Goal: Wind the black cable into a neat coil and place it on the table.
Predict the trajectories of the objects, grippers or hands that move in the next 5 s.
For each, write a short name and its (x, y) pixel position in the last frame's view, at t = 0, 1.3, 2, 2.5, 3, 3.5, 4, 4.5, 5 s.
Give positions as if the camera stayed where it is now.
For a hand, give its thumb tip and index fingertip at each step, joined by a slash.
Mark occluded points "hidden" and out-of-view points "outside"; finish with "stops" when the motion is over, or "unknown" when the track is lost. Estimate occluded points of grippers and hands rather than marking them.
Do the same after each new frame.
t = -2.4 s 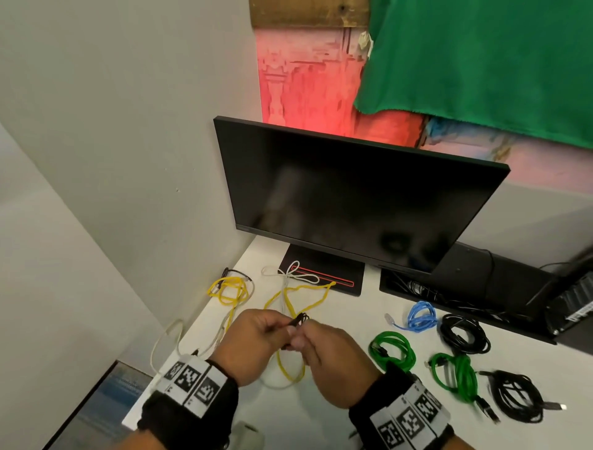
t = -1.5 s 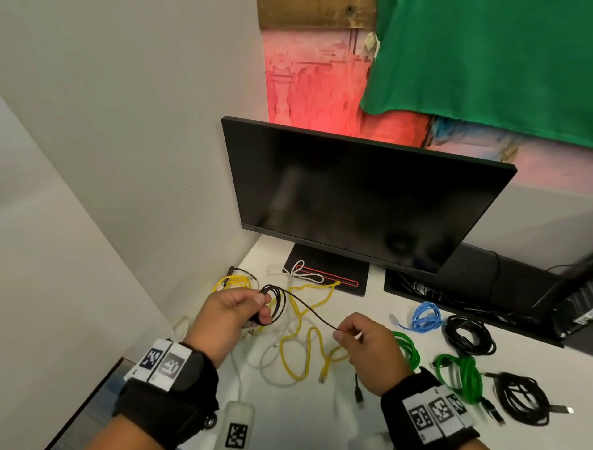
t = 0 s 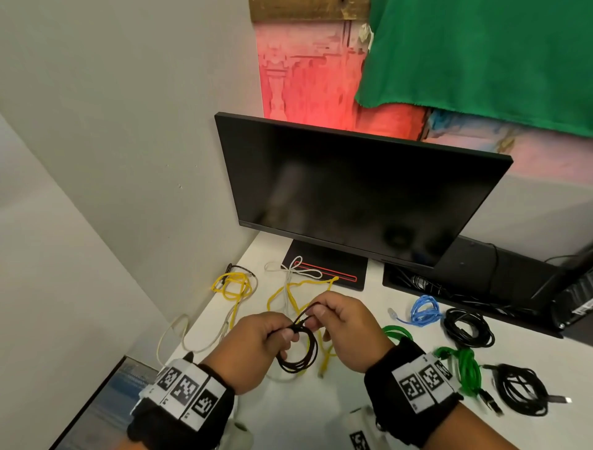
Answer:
thin black cable: (297, 348) (301, 329) (299, 330) (301, 312) (294, 312) (307, 320) (319, 333) (315, 335) (309, 334)
left hand: (287, 331)/(298, 341) (293, 309)/(296, 319) (293, 312)/(290, 328) (290, 305)/(302, 302) (284, 299)/(296, 294) (296, 320)/(316, 292) (312, 318)/(310, 325) (309, 322)/(321, 317) (300, 317)/(301, 331)
right hand: (316, 307)/(304, 317) (312, 313)/(303, 313) (291, 324)/(295, 314) (333, 269)/(325, 276) (311, 303)/(299, 316) (312, 312)/(305, 303) (325, 342)/(311, 307) (318, 343)/(312, 309) (305, 321)/(306, 314)

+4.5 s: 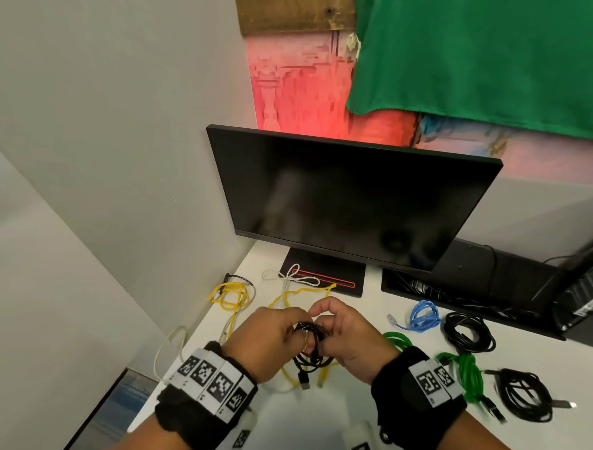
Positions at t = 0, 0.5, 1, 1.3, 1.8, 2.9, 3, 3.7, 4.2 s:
thin black cable: (310, 345) (304, 345) (318, 341) (317, 338) (313, 330) (327, 337) (334, 339) (426, 367) (537, 351)
left hand: (304, 333)/(316, 327) (295, 327)/(296, 342) (312, 335)/(312, 337) (312, 326)/(315, 333) (304, 327)/(294, 344) (315, 324)/(321, 338) (321, 328)/(330, 337) (321, 381)/(320, 377) (307, 407)/(299, 371)
right hand: (314, 353)/(307, 319) (299, 332)/(300, 325) (320, 307)/(325, 301) (323, 311)/(316, 314) (317, 318)/(314, 319) (340, 331)/(335, 336) (345, 333)/(340, 340) (437, 382)/(434, 377) (548, 360)/(545, 370)

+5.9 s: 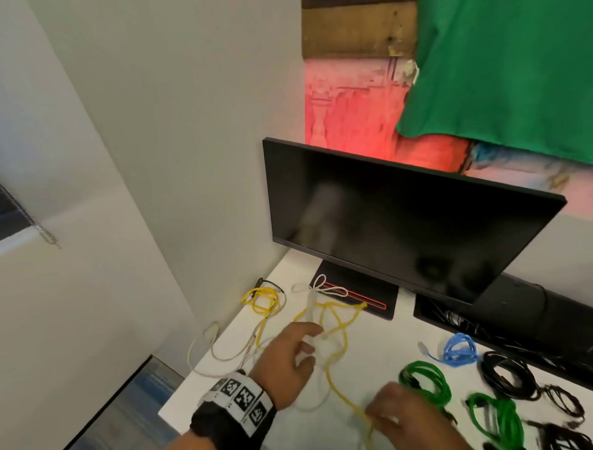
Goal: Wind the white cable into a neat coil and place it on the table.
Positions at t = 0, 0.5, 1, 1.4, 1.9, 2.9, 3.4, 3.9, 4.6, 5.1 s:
white cable with a dark section: (219, 351) (237, 321) (262, 282) (287, 241) (316, 300) (305, 345) (319, 337) (310, 326) (296, 311) (265, 288)

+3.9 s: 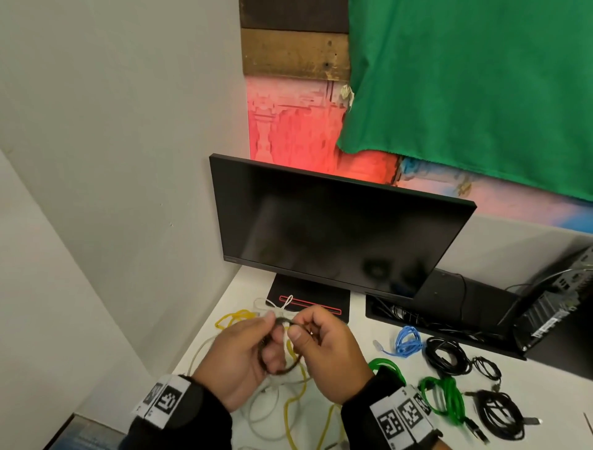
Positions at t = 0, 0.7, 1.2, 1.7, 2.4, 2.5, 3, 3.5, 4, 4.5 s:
white cable with a dark section: (281, 347) (264, 333) (226, 314) (268, 341) (238, 303) (251, 305) (269, 342) (280, 356) (284, 350) (278, 316)
left hand: (275, 313)/(281, 339) (265, 320)/(270, 340) (202, 286)/(213, 306) (264, 322)/(276, 344) (220, 284)/(236, 300) (238, 292)/(252, 304) (278, 339)/(271, 358) (282, 335)/(268, 352) (281, 326)/(274, 343) (268, 297)/(265, 321)
right hand: (288, 329)/(294, 331) (261, 372)/(262, 382) (331, 328)/(342, 332) (281, 328)/(282, 339) (314, 347)/(315, 355) (288, 366)/(293, 376) (274, 349)/(281, 354) (310, 323)/(305, 321) (290, 323)/(283, 331) (274, 330)/(269, 345)

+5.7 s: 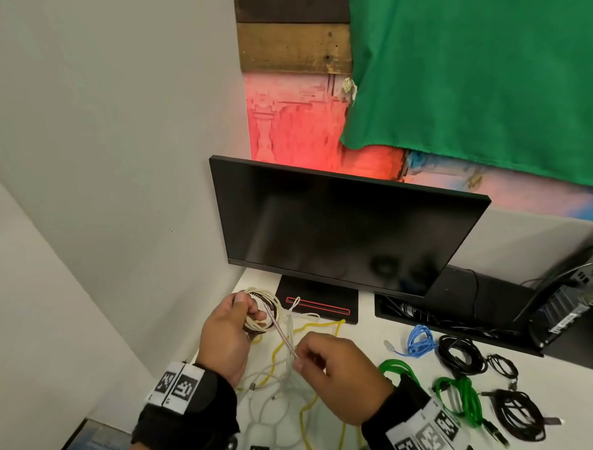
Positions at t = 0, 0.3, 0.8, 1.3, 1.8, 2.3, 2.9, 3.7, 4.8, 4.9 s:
white cable with a dark section: (263, 311) (302, 360) (298, 355) (295, 333) (300, 357) (304, 365) (301, 353) (312, 371) stops
left hand: (242, 294)/(253, 310) (301, 349)/(304, 355) (299, 324)/(300, 345) (289, 314)/(293, 322) (290, 344)/(307, 343) (294, 333)/(298, 358) (284, 309)/(284, 331) (307, 361)/(282, 387) (297, 350)/(285, 368) (304, 360)/(293, 377)
right hand: (294, 360)/(298, 368) (282, 355)/(281, 359) (301, 333)/(292, 341) (288, 343)/(281, 349) (311, 356)/(297, 352) (288, 371)/(289, 340) (299, 342)/(300, 356) (304, 343)/(310, 360) (327, 360)/(309, 358) (332, 353)/(315, 357)

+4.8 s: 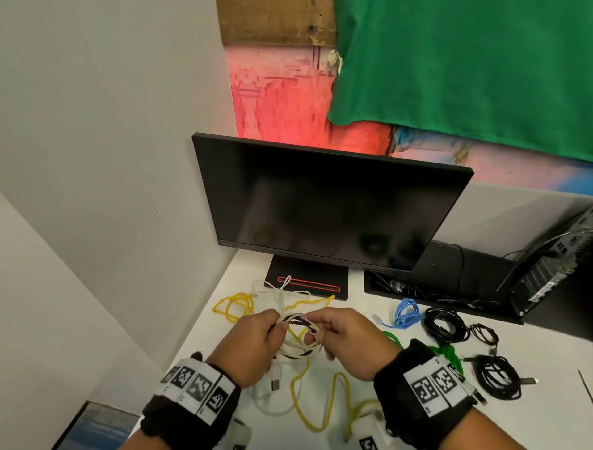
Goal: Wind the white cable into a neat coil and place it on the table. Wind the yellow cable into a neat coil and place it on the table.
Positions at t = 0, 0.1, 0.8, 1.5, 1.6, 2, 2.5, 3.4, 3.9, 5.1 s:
white cable with a dark section: (299, 336) (303, 337) (299, 334) (429, 416) (451, 427) (458, 420) (461, 423) hidden hidden hidden
long yellow cable: (299, 379) (299, 379) (299, 379) (299, 379) (299, 379) (299, 379) (312, 365) (298, 344) (325, 327) (265, 312)
left hand: (286, 322)/(274, 340) (292, 331)/(281, 347) (287, 326)/(290, 333) (297, 409)/(292, 380) (297, 418)/(291, 380) (312, 444)/(311, 407) (299, 383)/(294, 385) (270, 346)/(288, 276) (280, 328)/(274, 352) (250, 293)/(258, 312)
right hand: (314, 331)/(296, 329) (320, 325)/(303, 328) (303, 312)/(301, 336) (437, 416)/(438, 438) (461, 431)/outside (474, 413)/(484, 422) (344, 402)/(345, 389) (301, 347)/(299, 342) (333, 300)/(329, 300) (258, 338)/(271, 345)

